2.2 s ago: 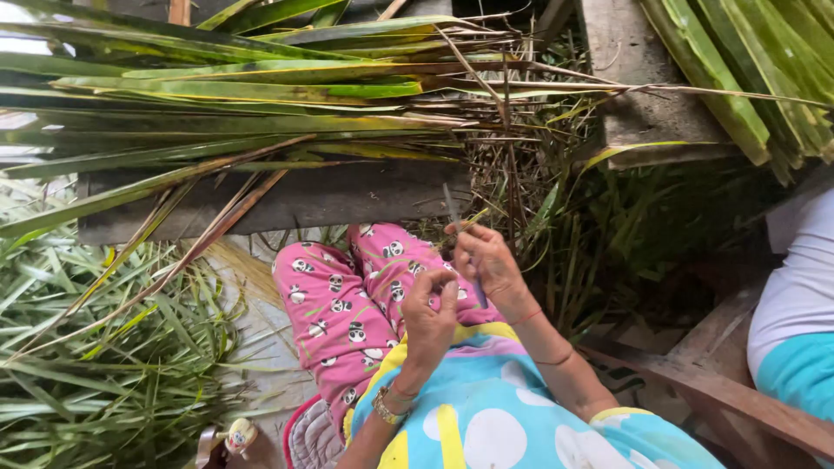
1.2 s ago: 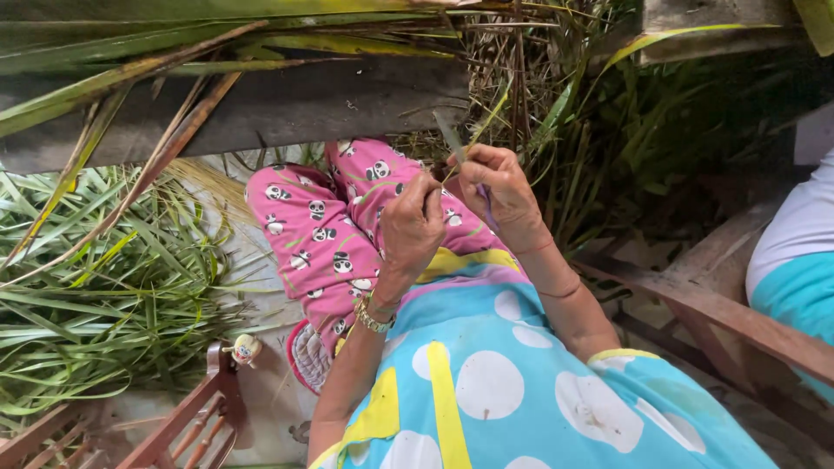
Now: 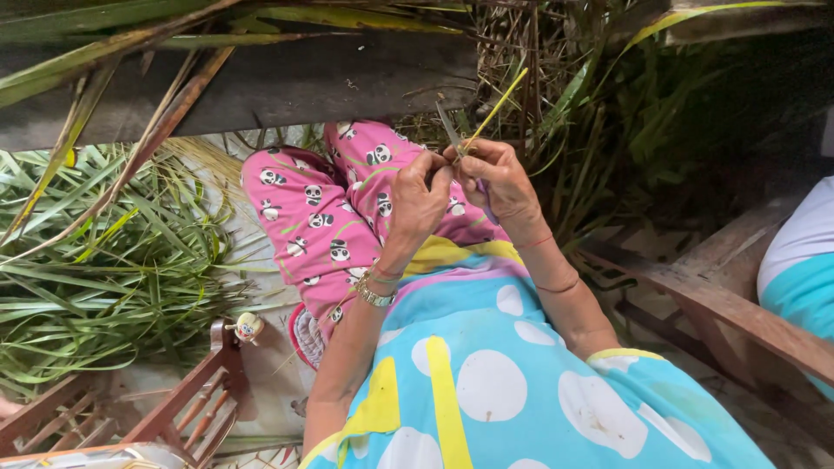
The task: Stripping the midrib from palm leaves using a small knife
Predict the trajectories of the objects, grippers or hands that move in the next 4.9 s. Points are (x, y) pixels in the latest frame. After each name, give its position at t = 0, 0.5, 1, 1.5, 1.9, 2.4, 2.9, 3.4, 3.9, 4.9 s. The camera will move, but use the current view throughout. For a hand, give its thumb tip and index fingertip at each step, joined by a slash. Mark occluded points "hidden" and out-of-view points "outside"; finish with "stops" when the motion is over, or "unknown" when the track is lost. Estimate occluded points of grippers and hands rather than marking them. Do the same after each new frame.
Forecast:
small knife with purple handle: (463, 156) (525, 134) (458, 171) (529, 131) (450, 180) (452, 173) (486, 155) (537, 131) (513, 163) (509, 155)
thin yellowish palm midrib: (450, 160) (435, 203) (442, 169) (421, 213) (441, 177) (429, 191) (432, 215) (309, 220) (176, 297) (244, 230)
left hand: (448, 172)/(452, 167) (437, 206)/(441, 208) (446, 175)/(453, 177) (419, 217)/(426, 220) (437, 183)/(440, 183) (427, 201)/(433, 206) (425, 218)/(433, 222) (304, 219)/(307, 220) (180, 290)/(183, 276) (279, 242)/(273, 231)
right hand: (461, 162)/(455, 149) (528, 99)/(515, 95) (450, 173)/(446, 158) (534, 93)/(524, 91) (443, 184)/(437, 170) (448, 175)/(445, 172) (479, 141)/(469, 137) (532, 118)/(529, 119) (503, 147)/(502, 150) (500, 148)/(502, 151)

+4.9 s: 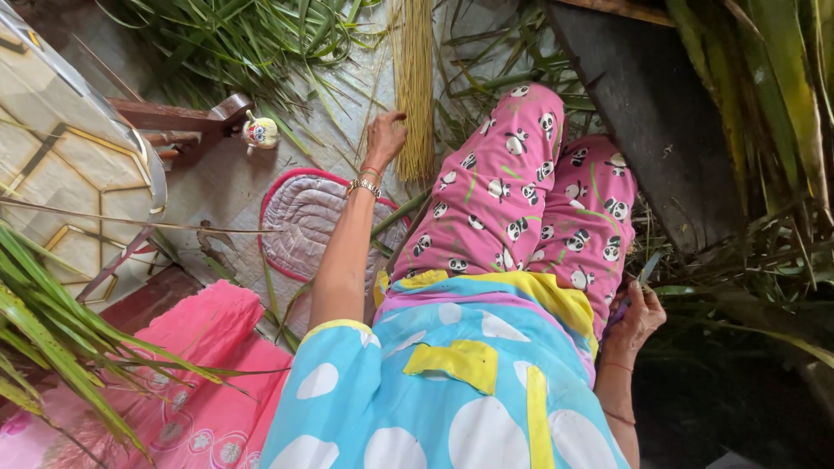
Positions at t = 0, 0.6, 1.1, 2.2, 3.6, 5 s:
small knife with purple handle: (633, 292) (644, 282) (645, 281) hidden (725, 361) (646, 257)
long green palm leaf with midrib: hidden hidden hidden (641, 63) (653, 176) (820, 231)
left hand: (404, 127)/(409, 113) (433, 127)/(436, 119) (599, 48)/(616, 34) (717, 225)/(715, 225) outside (637, 143)/(638, 140)
right hand: (635, 281)/(631, 284) (650, 266)/(646, 266) (645, 278)/(637, 277) (631, 220)/(650, 211) (749, 351)/(733, 363) (642, 248)/(631, 242)

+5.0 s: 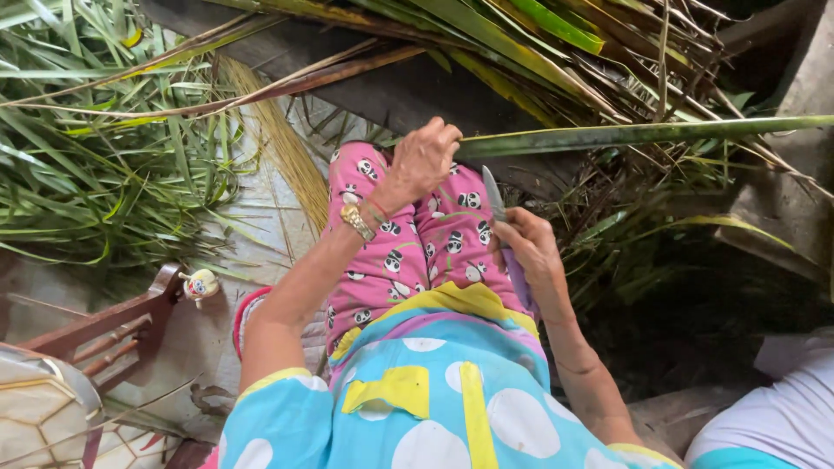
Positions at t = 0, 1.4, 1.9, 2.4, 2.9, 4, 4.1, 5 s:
small knife with purple handle: (504, 232) (497, 236) (499, 219) (601, 167) (747, 175) (555, 221) (555, 222) (630, 317)
long green palm leaf with midrib: (625, 134) (627, 131) (617, 112) (620, 148) (595, 166) (607, 152) (612, 158) (646, 174)
left hand: (457, 144)/(457, 142) (461, 184)/(462, 183) (460, 192)/(463, 186) (425, 214)/(428, 212) (344, 186)/(345, 189) (525, 209)/(528, 205) (535, 214)/(537, 208) (572, 229)/(575, 231)
right hand: (496, 227)/(488, 226) (487, 233)/(482, 232) (494, 215)/(490, 213) (597, 161)/(594, 160) (744, 166)/(746, 171) (547, 208)/(546, 205) (549, 209)/(548, 211) (620, 302)/(628, 307)

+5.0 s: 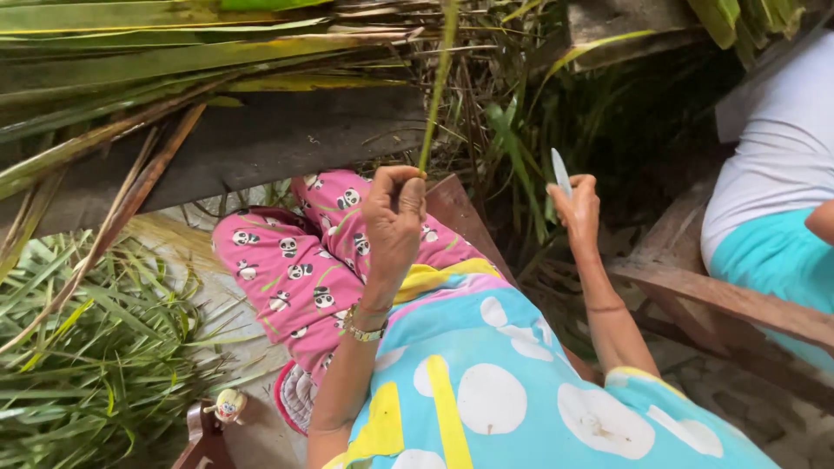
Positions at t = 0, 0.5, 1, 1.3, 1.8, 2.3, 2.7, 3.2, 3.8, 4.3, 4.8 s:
small knife with purple handle: (567, 190) (440, 203) (432, 196) (445, 183) (470, 150) (503, 115) (584, 29) (521, 123) (437, 197) (444, 191) (465, 158)
long green palm leaf with midrib: (439, 85) (466, 86) (462, 91) (457, 94) (463, 127) (436, 163) (384, 133) (447, 94) (482, 92) (468, 93) (463, 124)
left hand: (418, 177)/(423, 176) (422, 187)/(429, 191) (421, 190)/(425, 193) (417, 207)/(422, 210) (377, 271)/(380, 274) (311, 319)/(311, 323) (279, 312)/(281, 315) (398, 193)/(398, 192) (427, 191)/(426, 190) (421, 200)/(422, 199) (389, 267)/(391, 268)
right hand: (549, 184)/(561, 182) (435, 210)/(430, 177) (428, 198)/(421, 178) (436, 172)/(428, 157) (468, 121)/(459, 111) (510, 82)/(497, 73) (574, 30)/(584, 10) (515, 139)/(514, 107) (432, 202)/(427, 178) (431, 183)/(426, 168) (464, 128)/(453, 120)

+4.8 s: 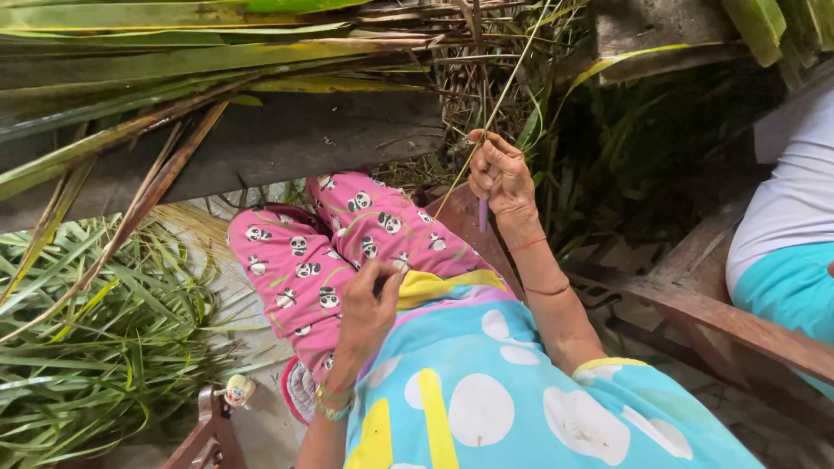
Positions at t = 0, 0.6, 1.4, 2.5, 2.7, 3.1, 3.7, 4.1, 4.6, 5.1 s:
small knife with purple handle: (483, 169) (501, 150) (591, 159) (445, 209) (443, 207) (461, 197) (476, 186) (457, 196) (494, 165) (531, 122)
long green palm leaf with midrib: (482, 137) (434, 204) (395, 138) (503, 104) (493, 110) (492, 117) (502, 114) (510, 104) (493, 135) (450, 186)
left hand: (399, 275)/(400, 276) (311, 359)/(314, 360) (328, 285)/(328, 284) (430, 226)/(432, 226) (429, 226)/(431, 228) (428, 240)/(429, 241) (409, 254)/(409, 253) (421, 231)/(425, 234) (386, 279)/(388, 280) (329, 317)/(329, 318)
right hand: (484, 140)/(473, 131) (503, 118)/(492, 112) (552, 151)/(575, 145) (436, 215)/(434, 207) (435, 214)/(435, 207) (453, 195)/(448, 186) (461, 179)/(454, 170) (446, 205)/(440, 195) (485, 147)/(477, 147) (529, 96)/(515, 99)

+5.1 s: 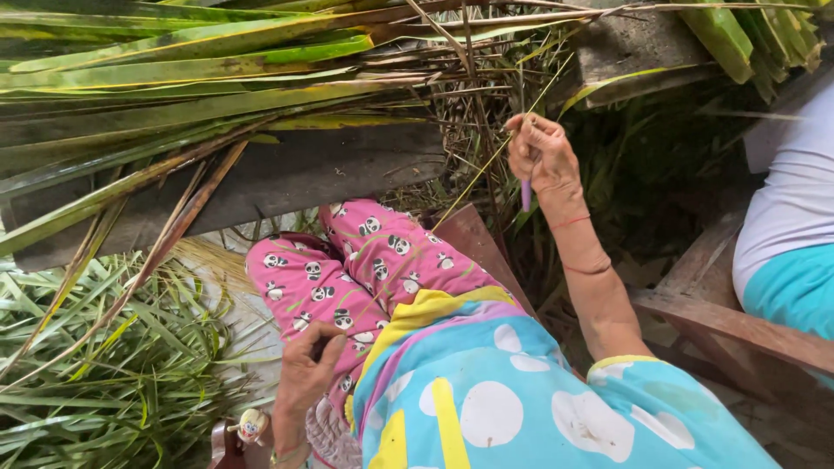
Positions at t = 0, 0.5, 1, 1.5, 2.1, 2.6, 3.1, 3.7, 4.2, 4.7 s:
small knife with purple handle: (525, 146) (536, 136) (447, 224) (469, 201) (493, 174) (498, 164) (513, 149) (502, 186) (451, 220) (470, 200)
long green palm leaf with midrib: (453, 208) (420, 166) (485, 131) (491, 128) (470, 181) (442, 210) (408, 238) (172, 252) (322, 242) (427, 223)
left hand: (343, 340)/(343, 341) (349, 296)/(348, 301) (434, 224)/(437, 226) (427, 252)/(432, 256) (384, 318)/(386, 325) (335, 360)/(338, 365) (282, 388)/(283, 397) (313, 258)/(306, 261) (435, 207)/(426, 206) (432, 231)/(432, 221)
right hand: (521, 123)/(509, 126) (528, 120)/(518, 116) (436, 228)/(431, 210) (458, 207)/(452, 195) (486, 159)/(475, 157) (494, 141)/(481, 141) (517, 117)/(503, 119) (495, 184)/(491, 170) (448, 220)/(444, 208) (465, 201)/(454, 187)

